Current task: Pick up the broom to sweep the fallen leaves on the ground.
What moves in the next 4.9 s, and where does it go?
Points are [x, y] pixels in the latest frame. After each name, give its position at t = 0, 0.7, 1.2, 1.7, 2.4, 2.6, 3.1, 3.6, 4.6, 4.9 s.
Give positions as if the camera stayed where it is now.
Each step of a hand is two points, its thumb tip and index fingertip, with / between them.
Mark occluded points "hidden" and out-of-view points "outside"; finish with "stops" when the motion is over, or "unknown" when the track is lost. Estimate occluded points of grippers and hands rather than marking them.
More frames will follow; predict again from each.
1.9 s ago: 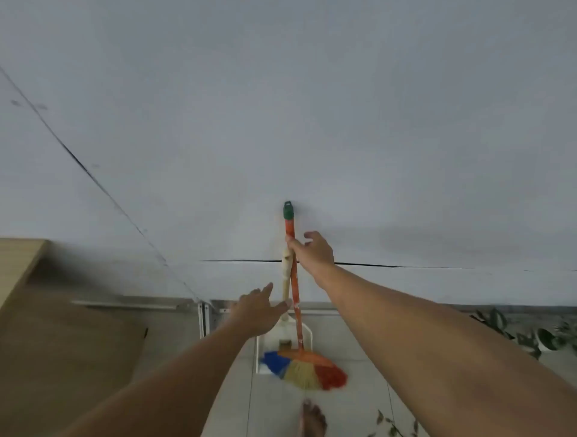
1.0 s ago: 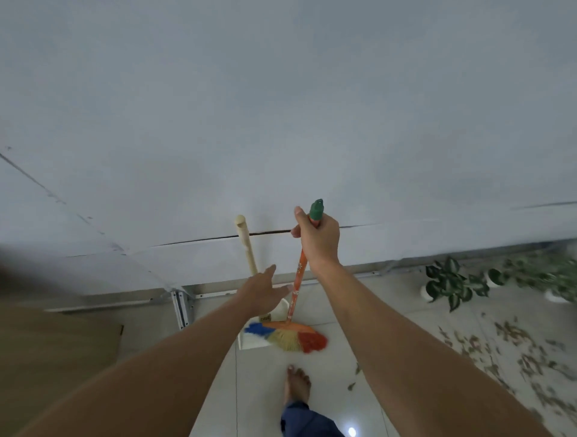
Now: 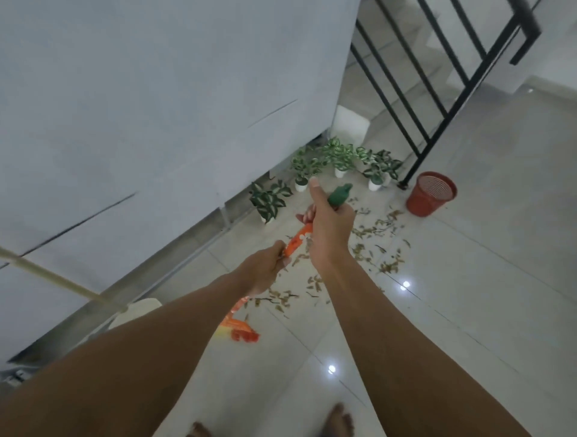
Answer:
orange broom with multicolored bristles: [252, 290] [354, 264] [329, 298] [377, 290] [400, 270] [385, 275] [380, 281] [369, 274] [328, 266] [327, 258]
dry fallen leaves: [356, 248] [356, 248] [356, 248] [356, 248] [356, 248] [356, 248] [356, 248] [364, 230] [353, 223] [353, 227]
left hand: [290, 257]/[282, 262] [360, 264]/[342, 275] [356, 282]/[355, 284] [408, 275]/[399, 276] [431, 254]/[425, 255] [411, 261]/[402, 261] [400, 263]/[397, 267] [393, 260]/[394, 263] [359, 252]/[355, 253] [356, 256]/[357, 254]
right hand: [310, 182]/[312, 208] [414, 209]/[413, 232] [395, 235]/[405, 247] [456, 230]/[466, 240] [478, 208]/[499, 217] [454, 215]/[477, 221] [443, 228]/[458, 229] [429, 229]/[448, 231] [392, 211]/[406, 215] [389, 221]/[402, 222]

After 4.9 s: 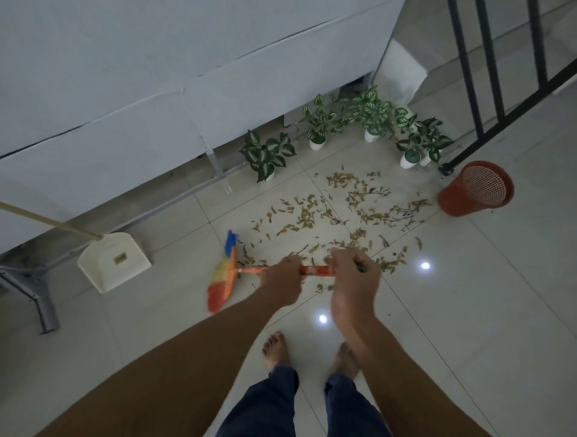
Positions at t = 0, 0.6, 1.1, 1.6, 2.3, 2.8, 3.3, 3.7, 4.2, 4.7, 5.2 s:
orange broom with multicolored bristles: [257, 269] [218, 281] [267, 323] [419, 310] [429, 322] [420, 311] [315, 279] [328, 233] [306, 218] [321, 210] [359, 215]
dry fallen leaves: [335, 221] [343, 221] [343, 221] [411, 240] [512, 266] [463, 253] [428, 229] [371, 200] [353, 200] [360, 205] [363, 212]
left hand: [295, 276]/[298, 274] [282, 264]/[266, 273] [317, 302]/[303, 307] [446, 297]/[439, 310] [445, 299]/[439, 310] [451, 311]/[438, 308] [344, 273]/[333, 272] [360, 248]/[358, 252] [335, 234]/[332, 237] [351, 230]/[347, 234] [389, 243]/[385, 246]
right hand: [332, 257]/[340, 272] [321, 231]/[329, 257] [381, 252]/[374, 293] [560, 275]/[563, 314] [565, 275]/[568, 315] [556, 296]/[569, 320] [414, 251]/[441, 272] [415, 218]/[434, 231] [382, 207]/[385, 217] [408, 203]/[418, 207] [468, 226]/[485, 237]

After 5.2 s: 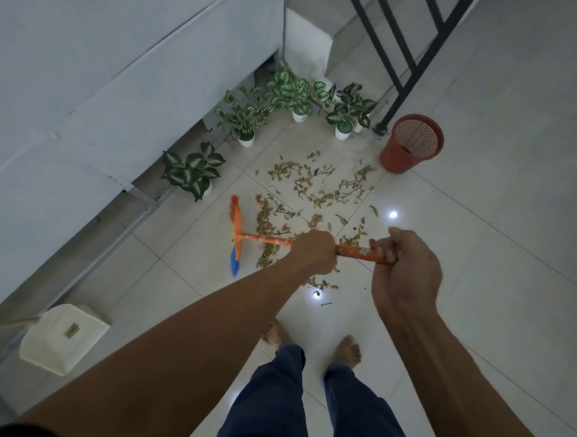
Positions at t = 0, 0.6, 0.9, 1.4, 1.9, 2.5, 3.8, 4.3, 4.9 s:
orange broom with multicolored bristles: [281, 241] [340, 295] [313, 371] outside outside outside outside outside [565, 430]
dry fallen leaves: [305, 209] [316, 221] [319, 232] [319, 232] [319, 232] [418, 367] [385, 331] [384, 343] [481, 339]
left hand: [327, 251]/[323, 257] [388, 296]/[378, 294] [354, 351]/[342, 356] outside outside outside outside outside outside
right hand: [386, 233]/[399, 251] [477, 300]/[504, 336] [421, 380]/[444, 425] outside outside outside outside outside outside

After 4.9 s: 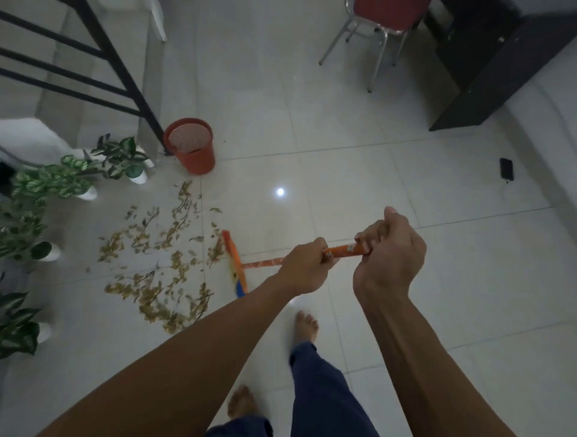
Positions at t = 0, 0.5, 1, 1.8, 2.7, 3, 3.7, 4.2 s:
orange broom with multicolored bristles: [273, 262] [286, 204] [299, 146] [256, 112] [265, 82] [227, 97] [140, 83] [107, 83]
dry fallen leaves: [162, 263] [203, 205] [158, 251] [158, 251] [158, 251] [175, 74] [69, 81] [16, 79]
left hand: [335, 255]/[325, 260] [327, 215]/[318, 219] [344, 149]/[336, 155] [311, 112]/[301, 121] [304, 98]/[297, 96] [266, 110]/[259, 110] [180, 85]/[185, 97] [164, 86]/[159, 90]
right hand: [382, 212]/[381, 245] [367, 171]/[364, 187] [369, 89]/[364, 110] [339, 40]/[337, 52] [316, 26]/[309, 29] [274, 38]/[272, 43] [137, 7]/[143, 29] outside/[106, 4]

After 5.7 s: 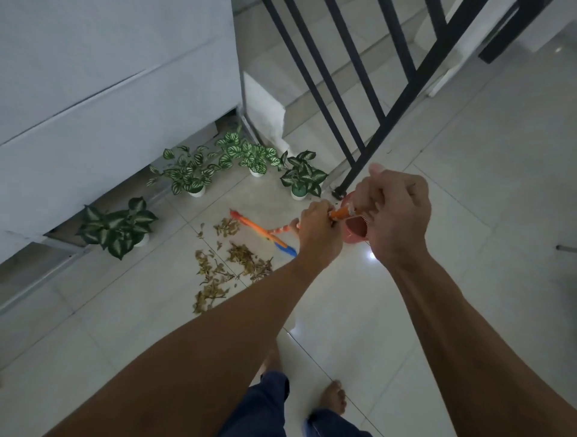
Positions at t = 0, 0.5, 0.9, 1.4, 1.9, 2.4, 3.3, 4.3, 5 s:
orange broom with multicolored bristles: [288, 228] [241, 238] [227, 223] [197, 242] [205, 302] [322, 359] [149, 416] [204, 399] [281, 414]
dry fallen leaves: [227, 266] [202, 272] [196, 277] [164, 309] [181, 351] [234, 403] [171, 424] outside [269, 435]
right hand: [368, 171]/[376, 208] [286, 192]/[297, 222] [248, 186]/[266, 216] [217, 176]/[249, 209] [238, 254]/[272, 285] [545, 386]/outside [246, 399]/outside [340, 412]/outside [386, 363]/[410, 414]

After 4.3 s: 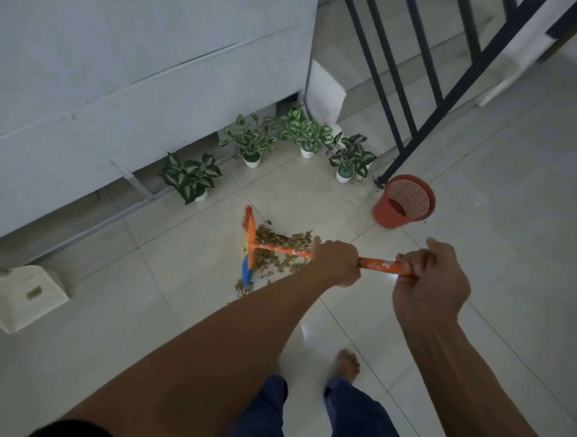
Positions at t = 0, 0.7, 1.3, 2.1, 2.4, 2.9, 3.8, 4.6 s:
orange broom with multicolored bristles: [296, 252] [351, 282] [374, 321] [389, 278] [387, 268] [384, 262] [298, 247] [305, 231]
dry fallen leaves: [278, 254] [355, 266] [385, 270] [370, 263] [364, 259] [359, 258] [286, 238] [297, 233]
left hand: [350, 262]/[342, 268] [389, 272]/[381, 272] [391, 286]/[388, 291] [404, 246]/[397, 250] [405, 231]/[395, 233] [401, 231]/[391, 232] [355, 241]/[339, 242] [356, 248]/[339, 250]
right hand: [419, 243]/[427, 254] [449, 239]/[473, 259] [438, 247]/[472, 273] [456, 209]/[488, 232] [464, 186]/[506, 210] [462, 189]/[499, 212] [401, 207]/[412, 228] [416, 233]/[419, 246]

